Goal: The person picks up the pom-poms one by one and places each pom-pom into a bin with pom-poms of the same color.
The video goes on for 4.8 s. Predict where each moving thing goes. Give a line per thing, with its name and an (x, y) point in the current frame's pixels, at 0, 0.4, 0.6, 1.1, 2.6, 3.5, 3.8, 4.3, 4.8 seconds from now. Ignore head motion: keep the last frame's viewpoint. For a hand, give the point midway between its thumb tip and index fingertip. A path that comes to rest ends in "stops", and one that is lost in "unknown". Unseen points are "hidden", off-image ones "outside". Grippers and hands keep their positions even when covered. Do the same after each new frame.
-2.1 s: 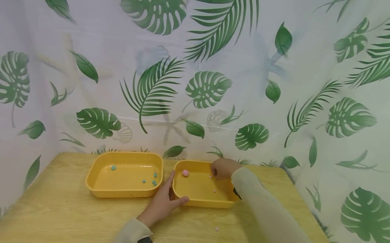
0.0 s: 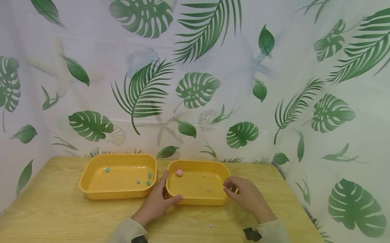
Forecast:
small pink pom-pom: (211, 225) (211, 225) (211, 225) (211, 225) (211, 225) (211, 225) (211, 225) (209, 220) (212, 206)
right hand: (227, 183) (230, 185) (230, 186) (229, 187) (221, 216) (217, 218) (217, 219) (214, 213) (217, 201)

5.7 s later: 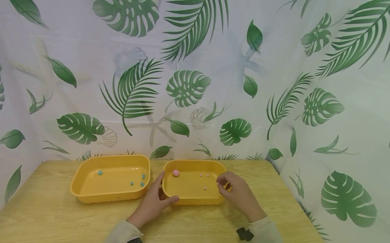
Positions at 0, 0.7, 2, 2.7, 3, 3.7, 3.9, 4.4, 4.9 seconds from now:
small pink pom-pom: (218, 183) (219, 179) (211, 174) (206, 175) (203, 177) (204, 177) (204, 178) (206, 184) (206, 184)
right hand: (222, 179) (223, 175) (217, 170) (212, 170) (209, 172) (209, 172) (209, 172) (209, 169) (214, 165)

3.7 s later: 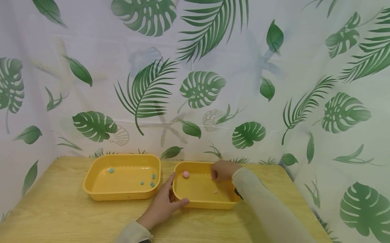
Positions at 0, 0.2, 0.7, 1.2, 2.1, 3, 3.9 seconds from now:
yellow plastic bin: (207, 185) (207, 185) (207, 185) (207, 185) (207, 185) (209, 185) (216, 181)
left hand: (189, 179) (189, 179) (188, 179) (189, 179) (189, 179) (191, 178) (198, 175)
right hand: (220, 175) (220, 175) (220, 171) (226, 168) (227, 177) stops

